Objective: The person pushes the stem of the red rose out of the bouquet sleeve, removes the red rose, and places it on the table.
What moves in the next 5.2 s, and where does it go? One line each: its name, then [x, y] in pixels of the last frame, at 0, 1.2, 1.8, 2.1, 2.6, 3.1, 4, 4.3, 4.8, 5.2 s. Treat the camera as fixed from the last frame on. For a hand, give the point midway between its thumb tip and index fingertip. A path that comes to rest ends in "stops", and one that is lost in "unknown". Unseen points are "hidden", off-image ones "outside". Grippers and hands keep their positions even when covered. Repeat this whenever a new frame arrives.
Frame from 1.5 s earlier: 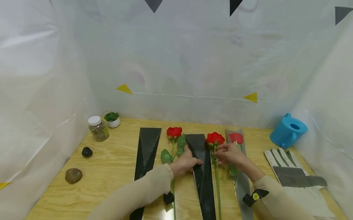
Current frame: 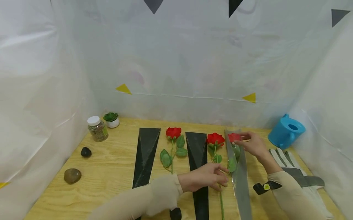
gray translucent bouquet sleeve: [239, 176] [240, 175] [243, 163] [241, 158] [238, 150] [232, 151] [206, 164] [203, 166] [199, 166] [200, 167]
red rose: [237, 153] [239, 152] [251, 132] [256, 125] [261, 123] [257, 130] [228, 137] [225, 135] [221, 134] [221, 135]
left hand: [230, 175] [237, 189] [244, 179] [232, 169] [220, 167] [211, 169] [199, 175] [199, 174] [197, 172] [196, 177]
right hand: [240, 138] [240, 152] [251, 130] [254, 125] [259, 122] [255, 125] [221, 141] [215, 144] [209, 147] [210, 147]

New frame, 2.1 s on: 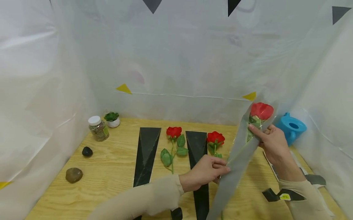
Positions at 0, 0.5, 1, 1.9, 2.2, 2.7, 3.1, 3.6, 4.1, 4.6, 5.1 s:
gray translucent bouquet sleeve: [240, 157] [237, 149] [230, 150] [205, 163] [202, 165] [198, 165] [199, 166] [200, 167] [199, 168] [197, 171] [196, 171]
red rose: [255, 124] [260, 121] [256, 129] [226, 136] [222, 134] [219, 134] [219, 134] [223, 133] [222, 135] [219, 133] [218, 131]
left hand: [232, 168] [220, 166] [211, 168] [199, 174] [199, 173] [197, 172] [195, 176] [187, 184] [193, 183] [191, 183] [195, 179]
right hand: [254, 124] [259, 120] [255, 124] [221, 141] [214, 143] [209, 146] [210, 146] [215, 143] [220, 139] [211, 145] [204, 152]

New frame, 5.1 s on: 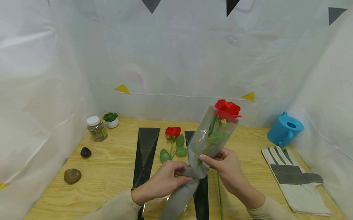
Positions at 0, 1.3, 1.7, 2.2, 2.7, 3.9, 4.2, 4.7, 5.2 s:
gray translucent bouquet sleeve: [196, 170] [199, 165] [198, 166] [195, 166] [193, 171] [190, 169] stops
red rose: [218, 130] [229, 123] [221, 124] [219, 126] [221, 126] [219, 130] [219, 132] [217, 129] [229, 128]
left hand: [195, 179] [191, 186] [197, 174] [197, 172] [197, 172] [191, 179] [190, 180] [187, 179] [190, 180]
right hand: [203, 151] [214, 143] [207, 148] [201, 154] [198, 159] [217, 138] [213, 142] [203, 151] [210, 149]

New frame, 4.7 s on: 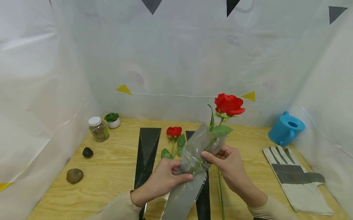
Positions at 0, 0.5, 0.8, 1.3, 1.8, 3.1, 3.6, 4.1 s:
gray translucent bouquet sleeve: [190, 172] [191, 170] [190, 171] [188, 176] [189, 181] [181, 173] [171, 168] [187, 156]
red rose: [218, 129] [230, 128] [229, 128] [219, 135] [221, 145] [262, 126] [309, 121] [295, 132]
black bouquet sleeve: [145, 164] [145, 164] [145, 164] [145, 164] [145, 164] [145, 164] [145, 164] [151, 174]
left hand: [188, 178] [191, 179] [192, 174] [193, 177] [192, 184] [187, 172] [182, 160] [197, 131]
right hand: [205, 151] [211, 149] [209, 151] [207, 161] [230, 135] [273, 116] [327, 111] [308, 122]

